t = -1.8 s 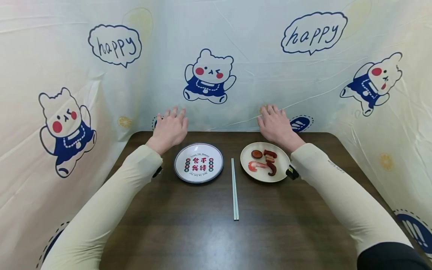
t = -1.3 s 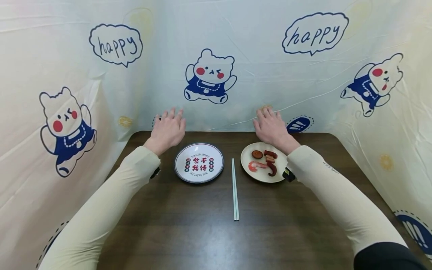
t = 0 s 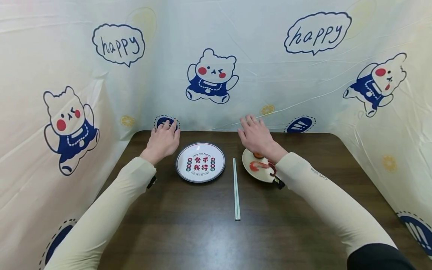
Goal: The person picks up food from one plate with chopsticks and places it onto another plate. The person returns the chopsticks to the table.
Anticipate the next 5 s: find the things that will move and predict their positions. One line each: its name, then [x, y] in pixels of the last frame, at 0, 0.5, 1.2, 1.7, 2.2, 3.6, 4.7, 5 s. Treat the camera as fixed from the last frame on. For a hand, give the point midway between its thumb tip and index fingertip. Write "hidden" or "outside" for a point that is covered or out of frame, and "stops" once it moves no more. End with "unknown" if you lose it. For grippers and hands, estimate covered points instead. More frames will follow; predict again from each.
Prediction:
left hand: [170, 126] [169, 130] [170, 135] [170, 138] [170, 140] [171, 154] stops
right hand: [233, 124] [226, 129] [214, 138] [212, 147] [214, 159] [229, 191] [230, 198] [230, 198]

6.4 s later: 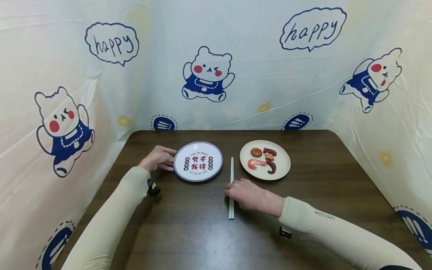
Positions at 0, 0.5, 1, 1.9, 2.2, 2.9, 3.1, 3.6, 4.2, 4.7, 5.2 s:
pair of pale green chopsticks: [232, 187] [229, 190] [227, 191] [222, 194] [220, 195] stops
right hand: [225, 198] [223, 200] [217, 203] [209, 205] [207, 205] [207, 205] [204, 204] [201, 206] [202, 209] stops

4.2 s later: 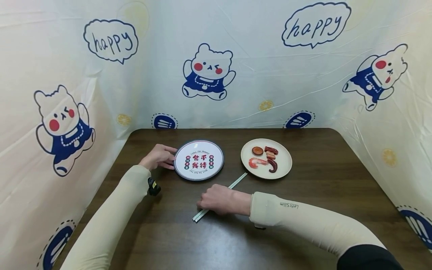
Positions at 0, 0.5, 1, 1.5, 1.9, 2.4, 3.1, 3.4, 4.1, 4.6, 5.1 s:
pair of pale green chopsticks: [221, 197] [221, 197] [221, 196] [220, 195] [220, 195] [224, 190] [226, 181] [231, 172] [239, 162] [239, 165] [244, 167]
right hand: [202, 208] [205, 209] [203, 209] [201, 209] [204, 208] [209, 201] [216, 189] [219, 178] [229, 161] [231, 163] [234, 163]

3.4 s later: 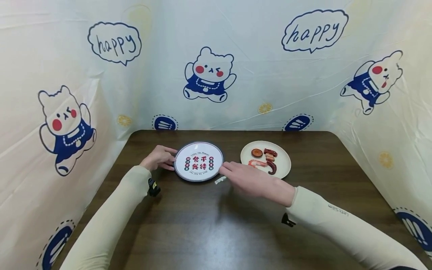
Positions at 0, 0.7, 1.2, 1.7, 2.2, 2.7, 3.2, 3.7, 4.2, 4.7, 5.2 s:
pair of pale green chopsticks: [232, 173] [239, 163] [240, 166] [244, 168] [245, 172] [245, 173] [244, 173] [245, 174] [244, 175] [244, 175] [245, 171]
right hand: [219, 179] [230, 162] [231, 164] [235, 164] [233, 171] [230, 171] [229, 171] [229, 173] [229, 171] stops

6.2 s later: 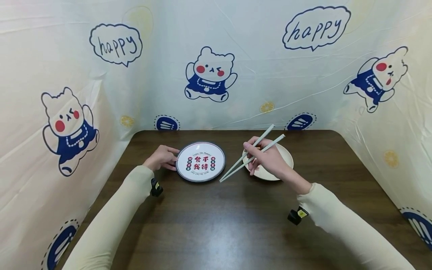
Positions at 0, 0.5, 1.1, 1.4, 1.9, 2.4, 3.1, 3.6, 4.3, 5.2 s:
pair of pale green chopsticks: [249, 155] [253, 146] [259, 138] [261, 136] [269, 132] [277, 130] [286, 131] [287, 133] [288, 137] [288, 140]
right hand: [238, 149] [244, 138] [254, 128] [256, 127] [265, 122] [274, 121] [282, 123] [282, 126] [282, 130] [282, 132]

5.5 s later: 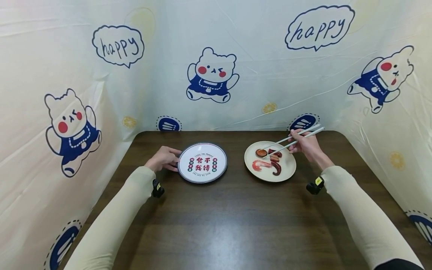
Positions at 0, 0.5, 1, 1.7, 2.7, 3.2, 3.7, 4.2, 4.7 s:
round brown food piece: [261, 153] [261, 152] [261, 151] [260, 151] [261, 147] [260, 146] [260, 145] stops

